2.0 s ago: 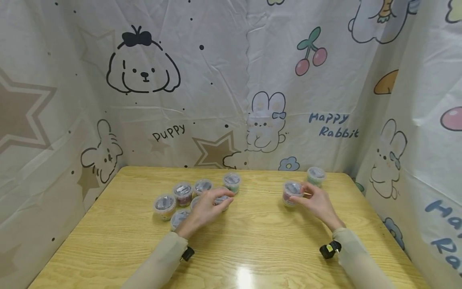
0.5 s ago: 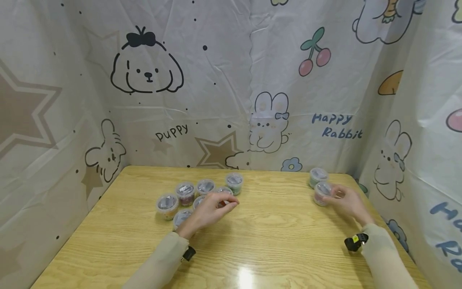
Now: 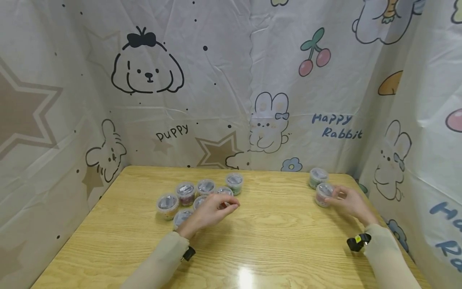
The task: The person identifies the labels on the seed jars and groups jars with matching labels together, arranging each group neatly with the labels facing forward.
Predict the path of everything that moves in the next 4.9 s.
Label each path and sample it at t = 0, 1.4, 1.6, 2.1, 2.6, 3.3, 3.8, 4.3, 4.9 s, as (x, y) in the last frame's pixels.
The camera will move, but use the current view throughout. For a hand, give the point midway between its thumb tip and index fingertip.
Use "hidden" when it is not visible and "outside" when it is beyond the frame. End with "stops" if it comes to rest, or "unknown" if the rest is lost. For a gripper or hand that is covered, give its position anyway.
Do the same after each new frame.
clear lidded jar of dark seeds with teal label: (182, 219) (182, 219) (182, 219) (182, 219) (182, 219) (182, 219) (190, 227) (190, 226) (197, 225)
left hand: (239, 205) (224, 193) (219, 194) (201, 199) (189, 207) (186, 211) (187, 219) (184, 228) (188, 224)
right hand: (325, 197) (308, 180) (291, 183) (260, 197) (239, 208) (209, 216) (199, 219) stops

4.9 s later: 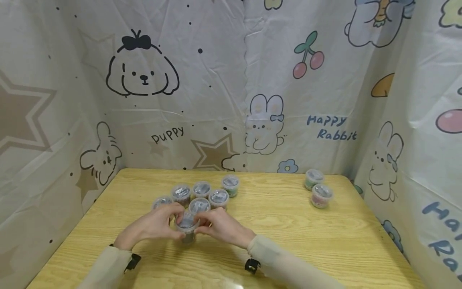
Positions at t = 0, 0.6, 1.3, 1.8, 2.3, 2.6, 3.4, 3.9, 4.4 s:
clear lidded jar of dark seeds with teal label: (188, 226) (201, 210) (211, 196) (219, 194) (224, 193) (226, 191) stops
left hand: (183, 227) (196, 211) (208, 196) (214, 190) (218, 190) (220, 189) (221, 189) (221, 187) (223, 185)
right hand: (195, 225) (208, 207) (218, 193) (225, 189) (229, 190) (229, 189) stops

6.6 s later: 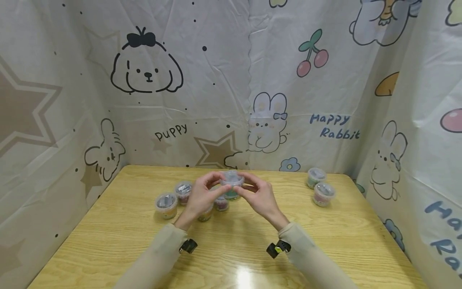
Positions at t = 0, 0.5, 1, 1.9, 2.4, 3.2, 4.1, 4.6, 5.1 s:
right hand: (236, 180) (239, 180) (238, 181) (240, 182) (239, 180) (237, 180) (238, 180) (239, 183) (242, 187)

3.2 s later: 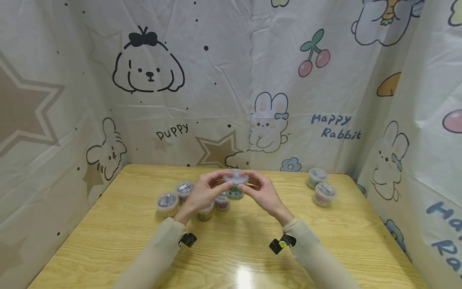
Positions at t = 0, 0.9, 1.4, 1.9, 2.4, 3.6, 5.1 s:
clear lidded jar of dark seeds with teal label: (235, 185) (237, 185) (239, 183) (239, 183) (243, 185) (273, 179) (295, 176)
left hand: (232, 179) (232, 181) (234, 182) (236, 184) (237, 184) (236, 188) (235, 189)
right hand: (238, 179) (239, 180) (241, 183) (243, 187) (247, 187) (276, 180) (296, 179)

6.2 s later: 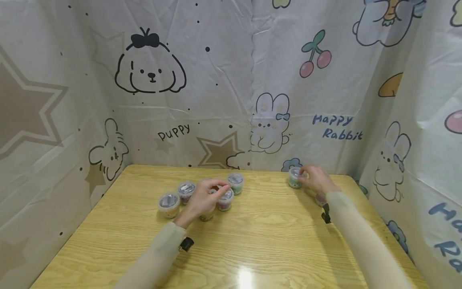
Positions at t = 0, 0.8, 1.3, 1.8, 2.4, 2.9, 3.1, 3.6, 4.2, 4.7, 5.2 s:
clear lidded seed jar with yellow label: (207, 215) (207, 215) (207, 215) (207, 215) (207, 215) (207, 207) (206, 207) (206, 207) (204, 204) (211, 199) (217, 196)
left hand: (230, 186) (226, 186) (217, 190) (206, 195) (201, 198) (203, 204) (203, 207) (203, 211) (200, 206) (205, 199) (210, 194)
right hand: (296, 177) (295, 176) (284, 177) (250, 193) (218, 202) (213, 204) (213, 206) (212, 207) (210, 203) (216, 196) (221, 190)

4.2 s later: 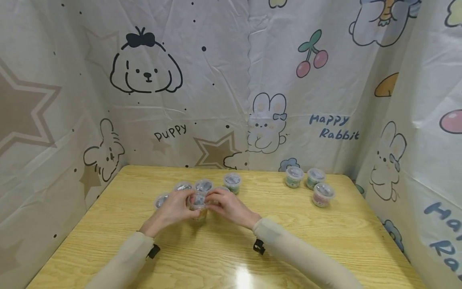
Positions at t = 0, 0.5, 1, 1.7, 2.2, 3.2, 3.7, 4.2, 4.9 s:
clear lidded seed jar with yellow label: (200, 206) (206, 200) (213, 197) (222, 192) (226, 191) (230, 191) (229, 192) (228, 195) (231, 191)
left hand: (197, 206) (202, 200) (207, 195) (221, 188) (223, 188) (227, 187) (226, 188) (223, 191) (227, 185)
right hand: (206, 204) (213, 197) (218, 191) (228, 187) (232, 185) (235, 186) (234, 186) (234, 189) (237, 184)

